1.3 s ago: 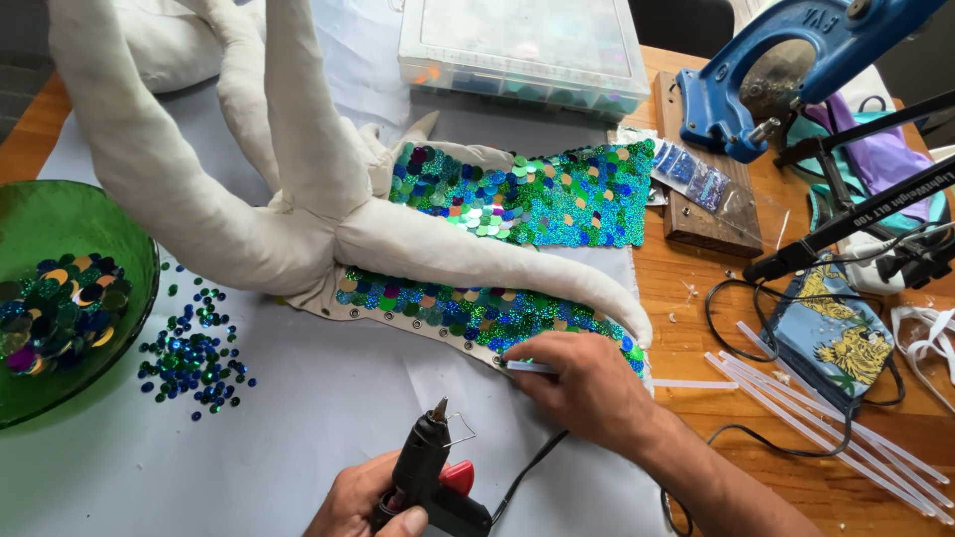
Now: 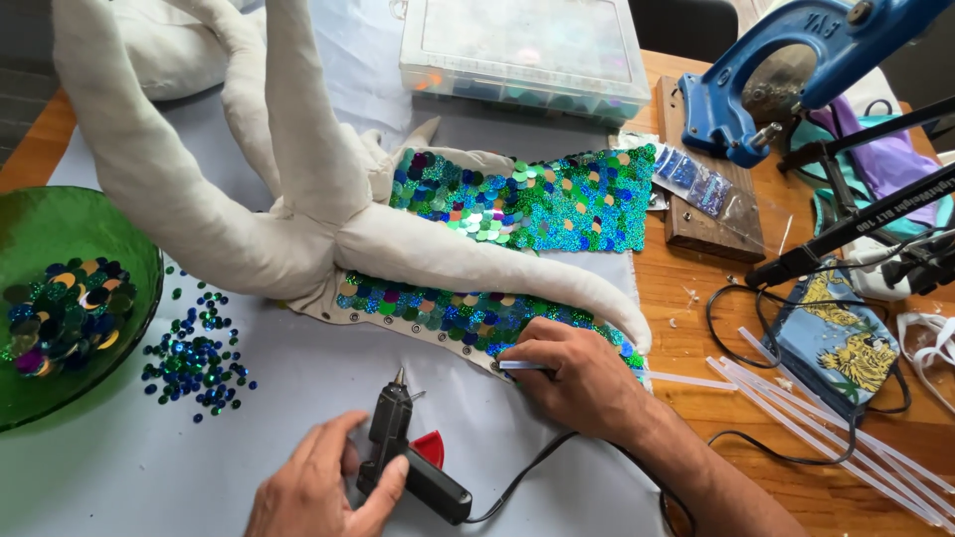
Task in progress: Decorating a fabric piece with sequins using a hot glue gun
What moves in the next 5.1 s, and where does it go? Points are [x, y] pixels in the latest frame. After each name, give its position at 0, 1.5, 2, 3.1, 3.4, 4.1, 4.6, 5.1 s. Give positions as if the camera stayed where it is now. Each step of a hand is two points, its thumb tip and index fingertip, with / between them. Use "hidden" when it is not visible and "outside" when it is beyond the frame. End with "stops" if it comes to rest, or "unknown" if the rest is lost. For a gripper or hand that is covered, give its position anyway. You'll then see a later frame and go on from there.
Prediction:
translucent glue stick: [618, 374] [762, 388] [862, 398] outside [905, 401] [889, 415] stops
left hand: [399, 458]/[365, 415] [437, 407]/[479, 367] [470, 414]/[455, 422] [394, 420]/[398, 410] [387, 405]/[389, 418] [381, 413]/[372, 405] outside/[509, 515] [472, 535]/outside
right hand: [511, 369]/[498, 363] [602, 361]/[611, 354] [744, 360]/[747, 365] [918, 307]/[886, 300] [823, 319]/[808, 314] [758, 361]/[760, 359] outside/[499, 526] [504, 521]/[493, 517]

